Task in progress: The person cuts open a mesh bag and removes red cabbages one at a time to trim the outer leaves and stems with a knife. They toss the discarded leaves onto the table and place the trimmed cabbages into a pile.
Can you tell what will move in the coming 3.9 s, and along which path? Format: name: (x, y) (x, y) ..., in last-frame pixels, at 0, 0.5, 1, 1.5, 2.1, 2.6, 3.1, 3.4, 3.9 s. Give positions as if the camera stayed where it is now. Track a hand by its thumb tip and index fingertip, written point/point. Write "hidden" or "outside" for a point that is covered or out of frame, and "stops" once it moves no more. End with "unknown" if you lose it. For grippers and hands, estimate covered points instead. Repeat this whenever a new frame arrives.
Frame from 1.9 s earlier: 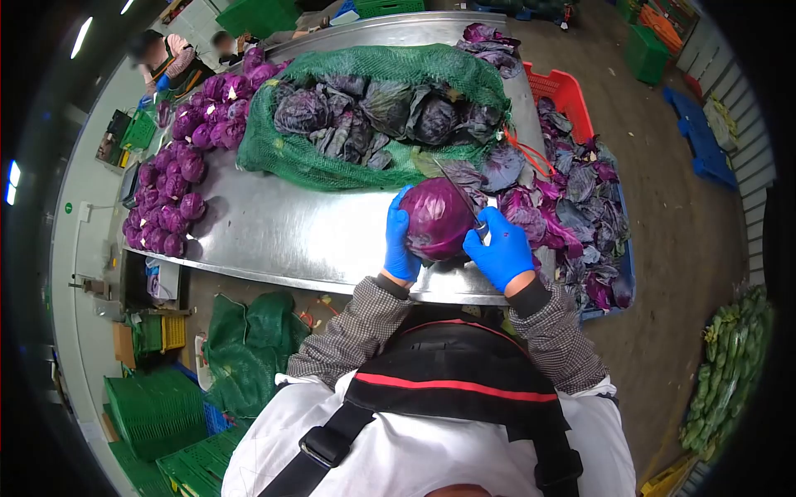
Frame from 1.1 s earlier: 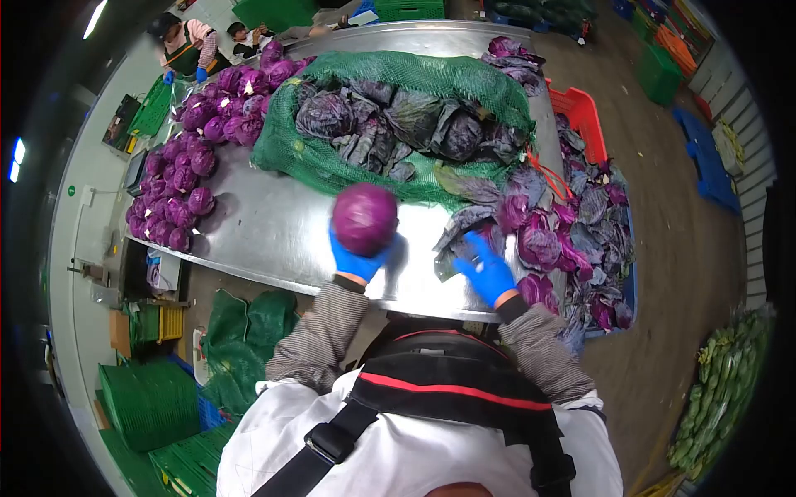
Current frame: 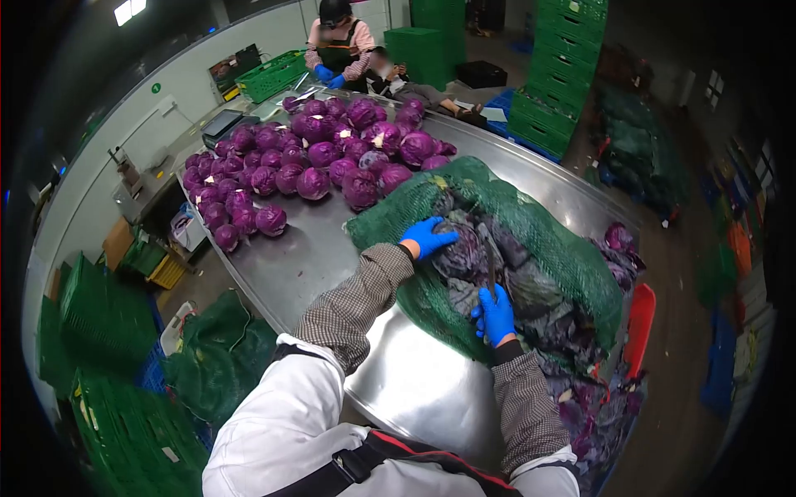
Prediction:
knife: (490, 273) (504, 289) (539, 398) hidden hidden (507, 416) (479, 406) (481, 405) (496, 388)
red cabbage: (460, 246) (477, 273) (478, 406) (477, 398) (482, 391) (457, 404) (457, 404) (462, 396) (462, 397)
left hand: (456, 237)/(441, 219) (478, 299)/(459, 248) (472, 423)/(459, 386) (486, 413)/(486, 367) (492, 402)/(490, 360) (450, 425)/(459, 374) (452, 424)/(462, 380) (469, 414)/(472, 365) (459, 417)/(478, 370)
right hand: (480, 293)/(489, 284) (496, 296)/(497, 289) (516, 418)/(518, 411) (506, 434)/(509, 429) (507, 416)/(506, 414) (495, 434)/(498, 421) (474, 421)/(482, 409) (482, 424)/(488, 416) (492, 404)/(498, 406)

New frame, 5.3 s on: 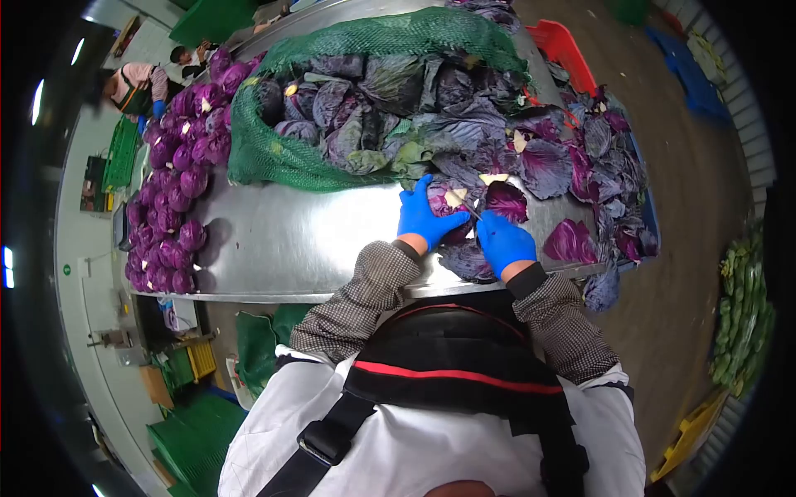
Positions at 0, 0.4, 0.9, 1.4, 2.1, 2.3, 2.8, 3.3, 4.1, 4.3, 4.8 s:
knife: (469, 206) (474, 182) (465, 177) (460, 183) (487, 181) (480, 178) (537, 175) (442, 158) hidden hidden hidden
red cabbage: (449, 211) (449, 203) (440, 220) (444, 219) (453, 221) (439, 229) (396, 203) (407, 200) (236, 240) (191, 245) (191, 245)
left hand: (465, 220)/(426, 177) (467, 219)/(429, 178) (450, 241)/(423, 190) (452, 242)/(430, 190) (456, 246)/(439, 197) (433, 232)/(426, 199) (354, 204)/(401, 188) (349, 191)/(403, 183) (229, 251)/(251, 229) (256, 160)/(271, 147) (333, 150)/(337, 161)
right hand: (479, 223)/(486, 219) (483, 203)/(490, 197) (461, 204)/(469, 191) (462, 210)/(472, 193) (482, 208)/(490, 198) (484, 209)/(489, 196) (524, 202)/(534, 180) (446, 181)/(436, 173) (465, 235)/(475, 207) (547, 191)/(555, 180) (373, 138)/(380, 145)

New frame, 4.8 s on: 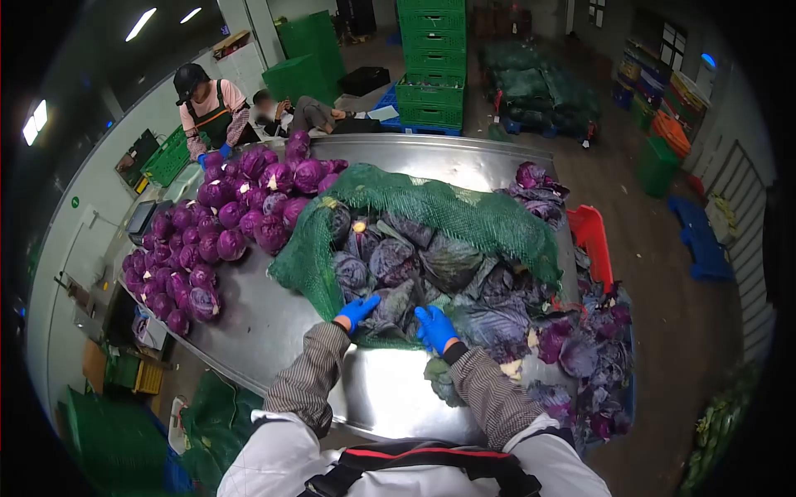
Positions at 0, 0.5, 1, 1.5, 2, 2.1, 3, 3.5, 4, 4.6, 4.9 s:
knife: hidden (451, 306) (471, 374) (462, 395) (463, 374) (463, 373) (452, 400) (455, 392) (465, 399) (471, 420) (472, 413)
red cabbage: (393, 311) (422, 336) (442, 399) (438, 393) (443, 384) (444, 384) (428, 412) (430, 409) (448, 415) (459, 418) (460, 423)
left hand: (374, 296)/(370, 302) (402, 330)/(395, 315) (417, 404)/(407, 385) (446, 406)/(427, 362) (458, 390)/(429, 348) (460, 391)/(434, 347) (423, 403)/(416, 383) (436, 421)/(419, 379) (447, 430)/(449, 385) (465, 430)/(455, 393) (465, 433)/(454, 394)
right hand: (418, 310)/(420, 315) (451, 345)/(451, 325) (463, 395)/(472, 384) (470, 410)/(470, 402) (475, 390)/(476, 386) (474, 389)/(475, 385) (439, 412)/(454, 395) (442, 405)/(459, 385) (455, 412)/(469, 396) (477, 442)/(483, 437) (490, 426)/(497, 423)

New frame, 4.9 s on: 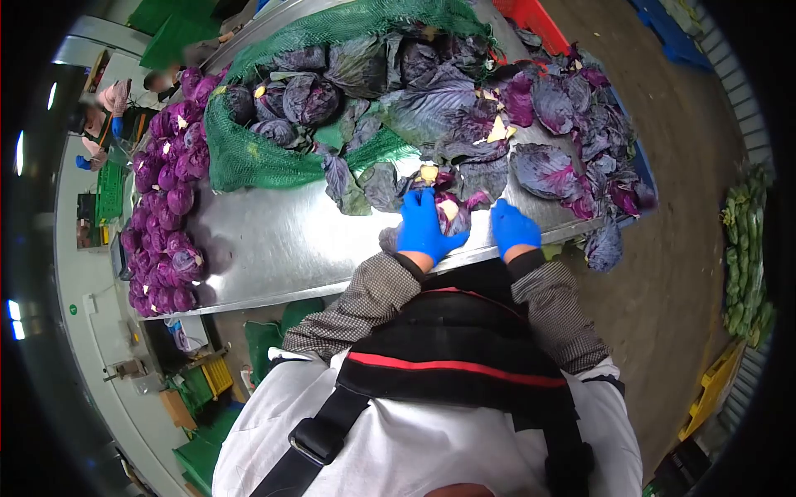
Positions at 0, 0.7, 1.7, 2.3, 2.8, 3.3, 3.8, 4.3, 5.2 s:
knife: (459, 205) (452, 183) (437, 126) (413, 195) (428, 184) (451, 157) (400, 155) (417, 152) (406, 242)
red cabbage: (445, 219) (426, 218) (397, 175) (397, 202) (407, 203) (386, 214) (366, 206) (376, 222) (364, 184)
left hand: (463, 232)/(427, 191) (440, 242)/(413, 190) (358, 209)/(359, 175) (421, 213)/(380, 181) (433, 218)/(393, 178) (386, 211)/(378, 185) (332, 187)/(373, 173) (347, 208)/(368, 175) (330, 183)/(362, 156)
right hand: (490, 216)/(498, 211) (450, 197)/(457, 195) (438, 169)/(431, 159) (438, 214)/(444, 207) (433, 195)/(439, 186) (462, 179)/(467, 172) (399, 202)/(410, 167) (432, 188)/(437, 174) (396, 243)/(397, 229)

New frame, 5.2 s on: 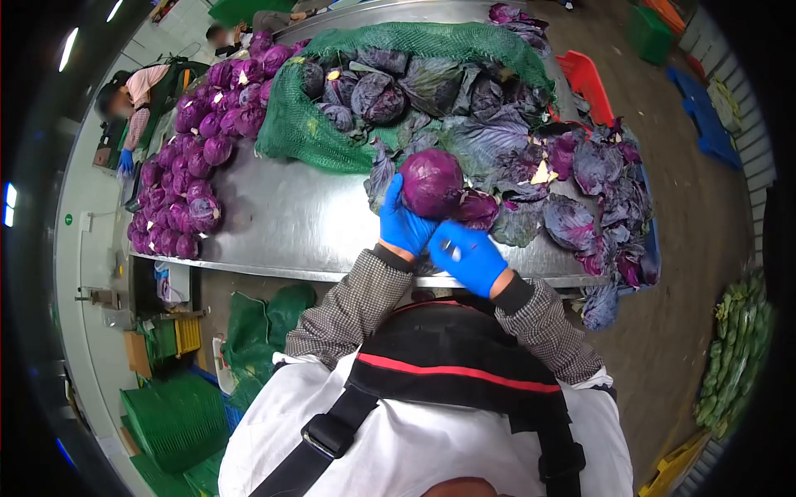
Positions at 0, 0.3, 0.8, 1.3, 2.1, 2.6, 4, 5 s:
knife: (448, 246) (477, 205) (463, 154) (412, 117) (356, 83) hidden hidden (474, 199)
red cabbage: (430, 183) (430, 187) (424, 185) (274, 200) (214, 179) stops
red cabbage: (377, 97) (377, 97) (377, 97) (377, 97) (369, 89) (385, 109) (430, 209) (442, 212)
left hand: (397, 174)/(427, 161) (391, 177)/(423, 165) (378, 176)/(427, 172) (260, 206)/(289, 192) (347, 105)/(384, 109) (362, 123)/(385, 116) (440, 227)/(409, 188) (454, 238)/(428, 187)
right hand: (439, 244)/(443, 233) (456, 206)/(461, 192) (449, 197)/(459, 175) (446, 241)/(452, 205) (374, 97)/(371, 71) (393, 141)/(392, 109) (484, 201)/(493, 195) (469, 202)/(476, 192)

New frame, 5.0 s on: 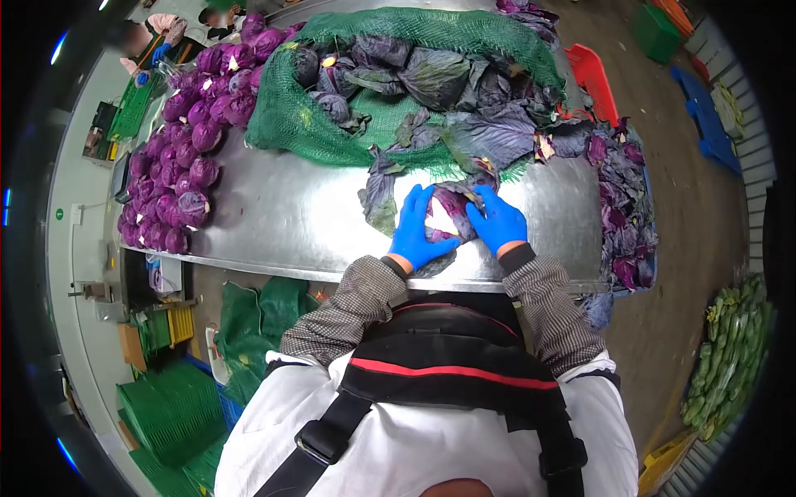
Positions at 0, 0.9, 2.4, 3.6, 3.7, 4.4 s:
knife: (478, 203) (488, 214) (495, 198) (514, 174) (486, 185) (553, 158)
red cabbage: (444, 216) (466, 227) (471, 220) (459, 208) (462, 213) (455, 186)
cabbage stem end with leaves: (479, 184) (555, 174) stops
left hand: (455, 243)/(429, 188) (472, 254)/(452, 201) (471, 245)/(458, 195) (468, 236)/(449, 182) (468, 235)/(449, 183) (415, 171)/(455, 178)
right hand: (472, 206)/(479, 195) (496, 236)/(500, 225) (491, 216)/(500, 206) (502, 192)/(514, 186) (483, 196)/(502, 181) (545, 196)/(551, 168)

